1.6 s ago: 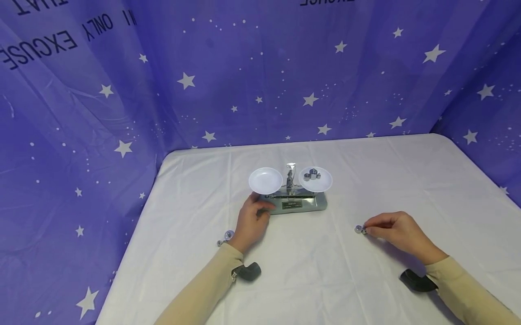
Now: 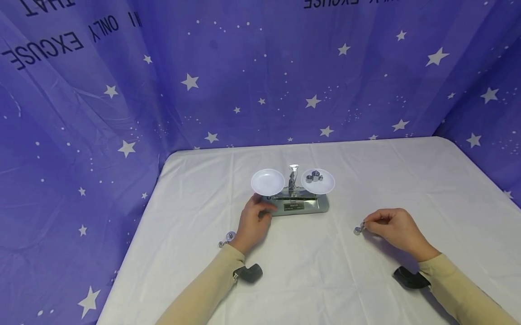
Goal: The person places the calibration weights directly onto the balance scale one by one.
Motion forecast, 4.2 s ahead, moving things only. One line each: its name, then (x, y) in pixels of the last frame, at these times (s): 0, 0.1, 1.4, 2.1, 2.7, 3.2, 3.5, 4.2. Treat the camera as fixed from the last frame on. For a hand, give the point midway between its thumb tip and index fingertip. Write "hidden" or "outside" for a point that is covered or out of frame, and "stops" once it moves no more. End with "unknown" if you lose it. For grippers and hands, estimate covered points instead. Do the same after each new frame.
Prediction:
small steel calibration weight: (362, 226) (362, 225) (359, 214) (350, 188) (325, 181) (311, 183) stops
right hand: (366, 226) (366, 225) (360, 213) (350, 187) (328, 180) (313, 182) (311, 182) (310, 184)

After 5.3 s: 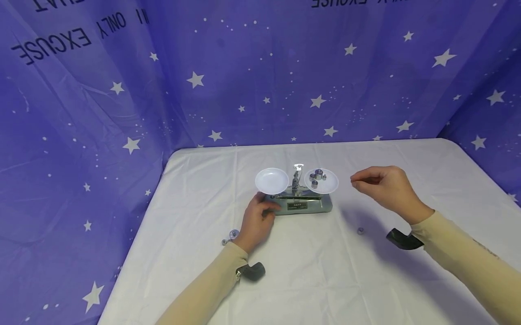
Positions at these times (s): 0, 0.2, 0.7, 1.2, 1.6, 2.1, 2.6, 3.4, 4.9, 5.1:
small steel calibration weight: (361, 231) (361, 231) (361, 231) (361, 231) (361, 231) (361, 231) (361, 231) (357, 232) (352, 217) (353, 212)
right hand: (352, 184) (368, 187) (389, 201) (389, 214) (383, 218) (373, 225) (365, 228) (359, 231) (354, 217) (355, 211)

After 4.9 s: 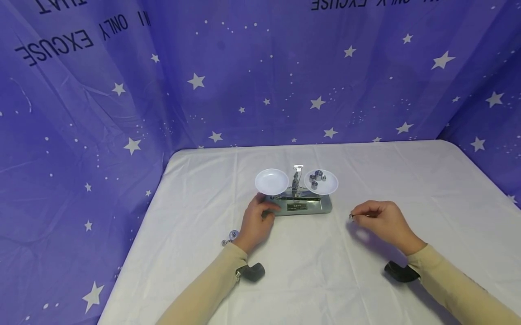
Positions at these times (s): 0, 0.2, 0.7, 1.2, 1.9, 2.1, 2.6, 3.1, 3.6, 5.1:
small steel calibration weight: (352, 218) (353, 213) (349, 196) (335, 183) (322, 183) stops
right hand: (354, 218) (355, 212) (350, 196) (337, 182) (324, 181) (323, 181) (322, 181) (322, 181) (322, 181) (347, 182)

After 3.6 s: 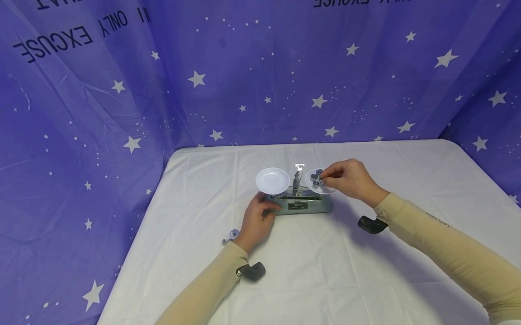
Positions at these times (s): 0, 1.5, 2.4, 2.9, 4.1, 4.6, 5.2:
right hand: (323, 180) (348, 181) (346, 199) (338, 201) (324, 208) (321, 209) (319, 209)

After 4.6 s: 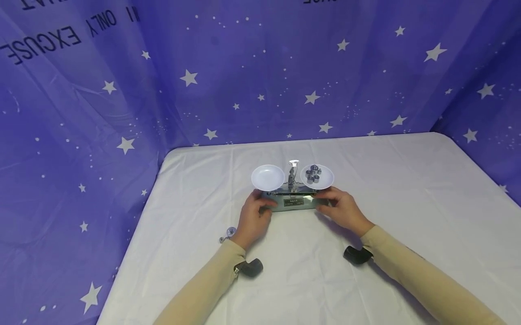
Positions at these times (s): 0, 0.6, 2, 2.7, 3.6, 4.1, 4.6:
left hand: (271, 210) (270, 210) (271, 209) (269, 206) (225, 212) (215, 225) (215, 235)

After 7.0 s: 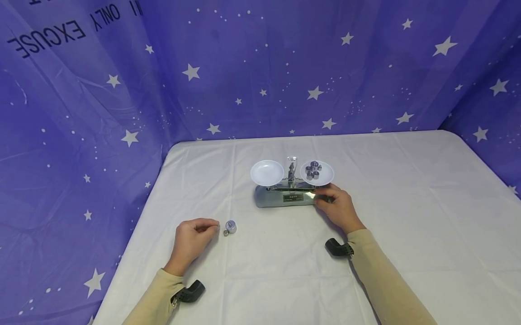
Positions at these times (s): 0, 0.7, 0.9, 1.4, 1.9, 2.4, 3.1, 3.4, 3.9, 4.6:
tiny steel calibration weight: (217, 227) (216, 227) (216, 227) (220, 224) (223, 202) (235, 184) (271, 168) (274, 167) stops
left hand: (214, 227) (214, 227) (214, 227) (217, 224) (221, 200) (233, 182) (270, 165) stops

